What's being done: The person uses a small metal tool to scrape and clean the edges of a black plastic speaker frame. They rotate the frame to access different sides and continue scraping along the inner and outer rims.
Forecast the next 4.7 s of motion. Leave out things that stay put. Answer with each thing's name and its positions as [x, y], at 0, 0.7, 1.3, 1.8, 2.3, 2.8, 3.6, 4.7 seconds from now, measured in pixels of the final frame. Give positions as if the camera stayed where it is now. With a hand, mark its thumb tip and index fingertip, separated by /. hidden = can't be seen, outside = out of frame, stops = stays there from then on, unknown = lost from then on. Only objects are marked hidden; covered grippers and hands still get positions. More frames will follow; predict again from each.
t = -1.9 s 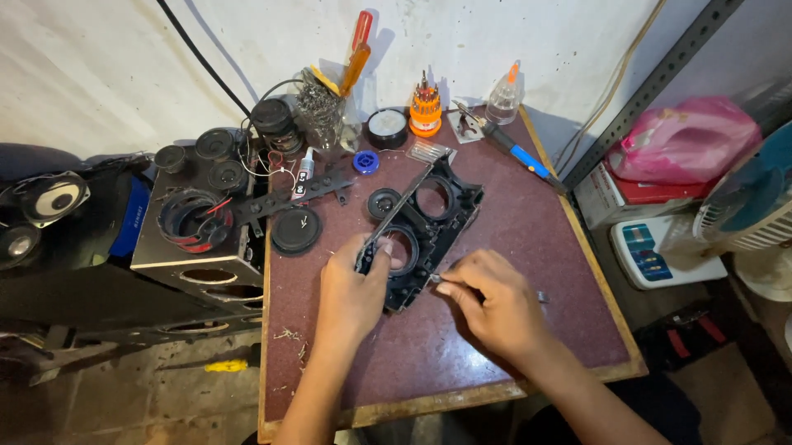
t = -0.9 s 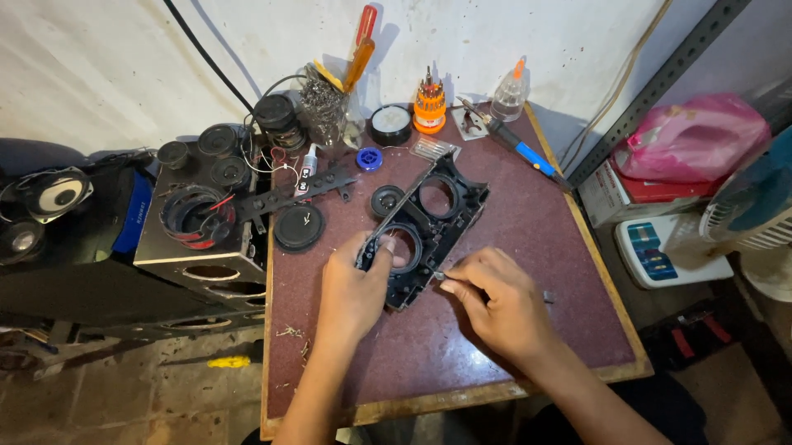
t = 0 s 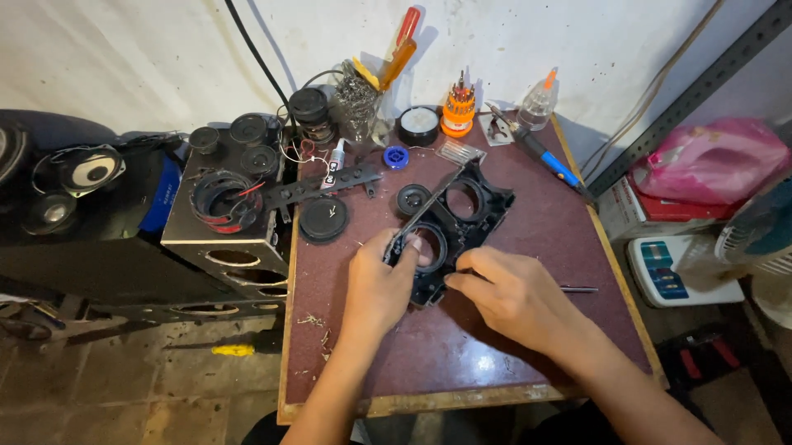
black plastic speaker frame: [448, 231] [451, 232] [456, 235] [460, 236] [480, 226] [478, 220] [484, 229] [438, 269]
slim metal utility knife: [572, 289] [572, 289] [572, 289] [572, 289] [572, 289] [572, 289] [572, 289] [505, 280]
left hand: [413, 243]/[420, 244] [415, 245]/[420, 246] [420, 248]/[426, 249] [421, 244]/[429, 240] [432, 232]/[397, 198] [455, 251]/[392, 190] [435, 251]/[407, 200] [458, 281]/[435, 246]
right hand: [457, 275]/[451, 283] [463, 287]/[454, 286] [470, 273]/[459, 285] [590, 197]/[576, 207] [571, 215]/[553, 186] [562, 229]/[551, 189] [546, 235]/[560, 209] [505, 288]/[500, 281]

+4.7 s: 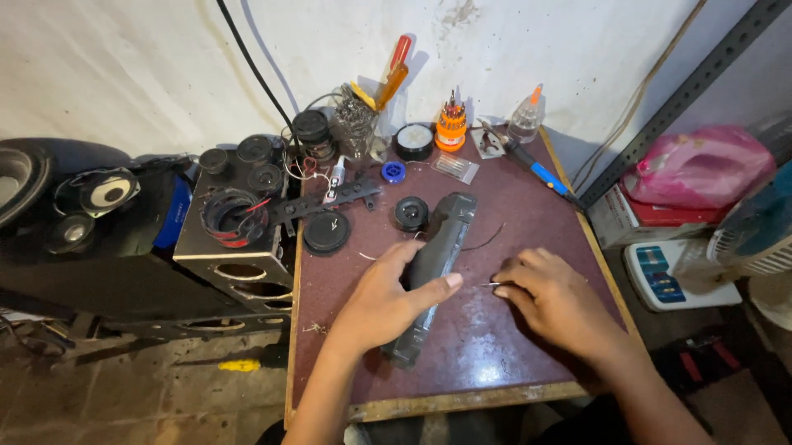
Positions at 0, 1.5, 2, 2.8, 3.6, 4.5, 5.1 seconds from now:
slim metal utility knife: [500, 284] [460, 301] [457, 297] [453, 313] [456, 303] [484, 284] [531, 300]
left hand: [452, 284]/[431, 253] [449, 248]/[449, 248] [448, 247]/[451, 250] [446, 246]/[447, 249] [446, 248]/[447, 249] [449, 249]/[443, 267] [448, 250]/[445, 263]
right hand: [500, 292]/[495, 285] [465, 309]/[459, 320] [463, 306]/[458, 316] [457, 322]/[456, 339] [461, 314]/[459, 325] [490, 295]/[486, 282] [457, 300]/[470, 317]

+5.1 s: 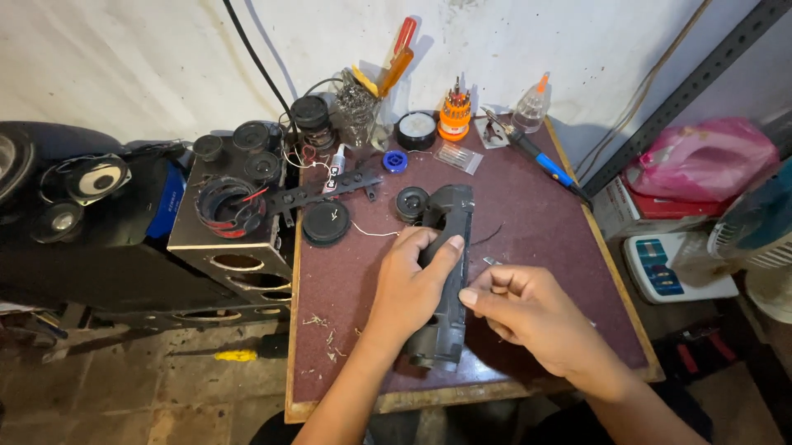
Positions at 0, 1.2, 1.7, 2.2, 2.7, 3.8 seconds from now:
right hand: [464, 294]/[477, 310] [474, 295]/[489, 319] [482, 296]/[488, 315] [477, 291]/[474, 306] [479, 301]/[478, 317] [508, 304]/[505, 315]

